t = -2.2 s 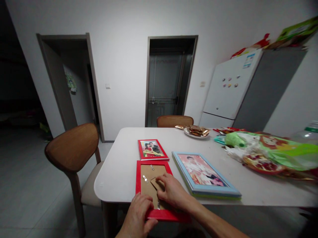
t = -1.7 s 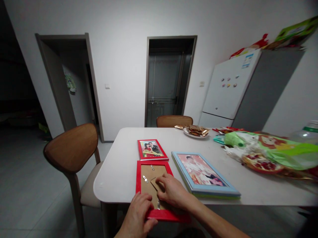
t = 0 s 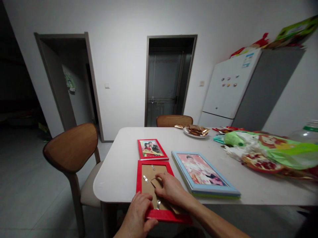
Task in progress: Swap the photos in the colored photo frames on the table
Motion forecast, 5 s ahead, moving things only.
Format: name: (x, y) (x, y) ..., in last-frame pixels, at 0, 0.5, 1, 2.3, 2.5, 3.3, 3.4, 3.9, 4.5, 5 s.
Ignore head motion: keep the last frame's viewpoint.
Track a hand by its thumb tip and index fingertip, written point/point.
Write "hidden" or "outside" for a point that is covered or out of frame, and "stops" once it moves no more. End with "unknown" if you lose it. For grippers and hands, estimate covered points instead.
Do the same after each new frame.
brown backing board with stand: (158, 187) (159, 187) (158, 186) (158, 185) (158, 185) (158, 185) (158, 185) (158, 185) (149, 179) (118, 183)
left hand: (156, 222)/(156, 212) (157, 222)/(155, 207) (156, 220)/(155, 206) (154, 220)/(155, 209) (154, 220)/(156, 206) (154, 219)/(156, 209) (154, 219)/(156, 208) (152, 219)/(156, 200) (140, 179)/(136, 170) (112, 180)/(111, 174)
right hand: (159, 189)/(156, 178) (160, 187)/(156, 176) (159, 186)/(157, 177) (151, 170)/(149, 169) (153, 174)/(147, 169) (166, 179)/(165, 180) (167, 177)/(165, 179) (159, 189)/(158, 180) (152, 178)/(149, 168) (171, 183)/(170, 177)

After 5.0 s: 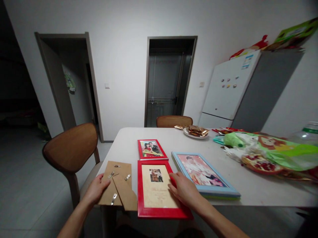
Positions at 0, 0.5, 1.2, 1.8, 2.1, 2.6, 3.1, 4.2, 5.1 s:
purple wedding photo with cream backing card: (160, 186) (160, 186) (160, 186) (154, 177) (135, 177) (138, 184) (151, 182) (147, 170) (164, 183)
left hand: (112, 181)/(110, 175) (121, 197)/(121, 185) (141, 216)/(142, 196) (155, 198)/(160, 179) (129, 187)/(126, 171) (130, 190)/(124, 178) (141, 190)/(135, 178) (144, 187)/(145, 182) (151, 213)/(146, 188)
right hand: (171, 184)/(170, 178) (173, 186)/(170, 178) (174, 185)/(171, 168) (167, 178)/(169, 165) (173, 180)/(171, 168) (165, 185)/(160, 175) (159, 177)/(156, 168) (160, 172)/(161, 161) (172, 181)/(165, 168)

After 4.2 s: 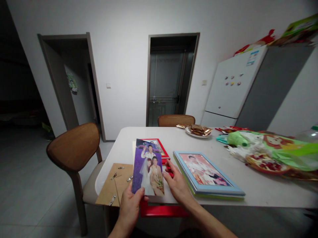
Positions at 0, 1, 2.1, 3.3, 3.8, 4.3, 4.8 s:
brown backing board with stand: (117, 184) (117, 184) (117, 184) (118, 184) (118, 185) (121, 181) (159, 184)
purple wedding photo with cream backing card: (148, 169) (166, 182) (160, 181) (159, 183) (159, 183) (159, 183) hidden
left hand: (146, 186)/(146, 180) (152, 211)/(148, 187) (154, 211)/(151, 189) (114, 210)/(123, 187) (112, 204)/(117, 187) (123, 198)/(123, 180) (158, 202)/(158, 187)
right hand: (162, 171)/(163, 159) (174, 180)/(166, 167) (171, 174)/(166, 170) (132, 194)/(131, 180) (120, 205)/(120, 189) (137, 197)/(129, 181) (176, 197)/(166, 185)

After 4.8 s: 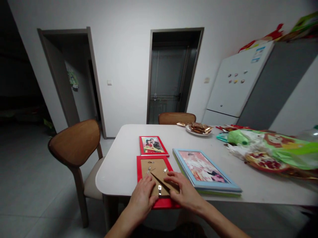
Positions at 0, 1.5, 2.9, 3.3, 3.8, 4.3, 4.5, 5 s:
red photo frame: (158, 181) (154, 178) (153, 178) (153, 180) (152, 179) (155, 180) (150, 173) (178, 152)
brown backing board with stand: (157, 178) (153, 176) (152, 177) (152, 177) (152, 177) (152, 177) (151, 171) (171, 144)
left hand: (156, 196)/(156, 182) (156, 205)/(151, 184) (154, 207)/(150, 186) (153, 208)/(149, 195) (152, 209)/(148, 187) (150, 211)/(152, 194) (149, 196)/(150, 187) (200, 172)/(174, 144)
right hand: (173, 191)/(163, 180) (157, 197)/(155, 199) (144, 177)/(137, 175) (147, 170)/(141, 170) (146, 159)/(148, 160) (150, 158)/(150, 159) (171, 159)/(168, 157) (186, 156)/(183, 154)

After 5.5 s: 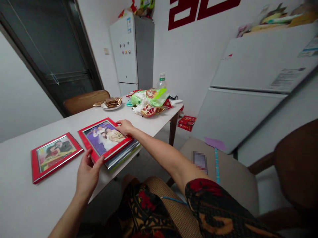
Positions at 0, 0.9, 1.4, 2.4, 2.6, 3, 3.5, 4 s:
red photo frame: (105, 138) (110, 142) stops
red photo frame: (56, 155) (52, 165) (44, 214) (57, 211) (56, 212) (55, 212) (57, 210) (56, 210)
photo of couple in red dress and dark suit: (56, 153) (55, 162) (51, 205) hidden hidden hidden hidden hidden
left hand: (104, 155)/(93, 148) (55, 189)/(51, 183) outside/(68, 213) outside outside outside outside outside

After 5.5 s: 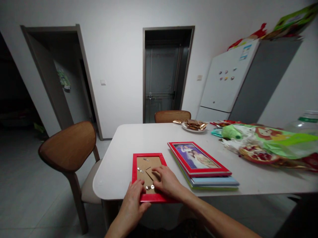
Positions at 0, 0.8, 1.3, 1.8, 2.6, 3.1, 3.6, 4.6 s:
red photo frame: (153, 177) (153, 175) (154, 175) (154, 175) (158, 175) (157, 177) (159, 180) (159, 180)
photo of couple in red dress and dark suit: hidden (153, 174) (153, 174) (153, 174) (133, 169) (137, 178) (135, 174) (159, 177)
brown backing board with stand: (152, 175) (118, 177) (119, 179) (114, 179) stops
left hand: (146, 204)/(148, 193) (109, 178)/(109, 173) (109, 184)/(110, 175) (133, 191)/(136, 184) (125, 175)/(121, 164) (121, 189)/(121, 181) (139, 193)/(141, 175) (145, 196)/(143, 181)
right hand: (156, 181)/(152, 171) (159, 173)/(158, 166) (165, 174)/(165, 167) (169, 172)/(168, 158) (172, 171)/(169, 159) (171, 176)/(167, 167) (145, 170)/(143, 158) (167, 168)/(159, 160)

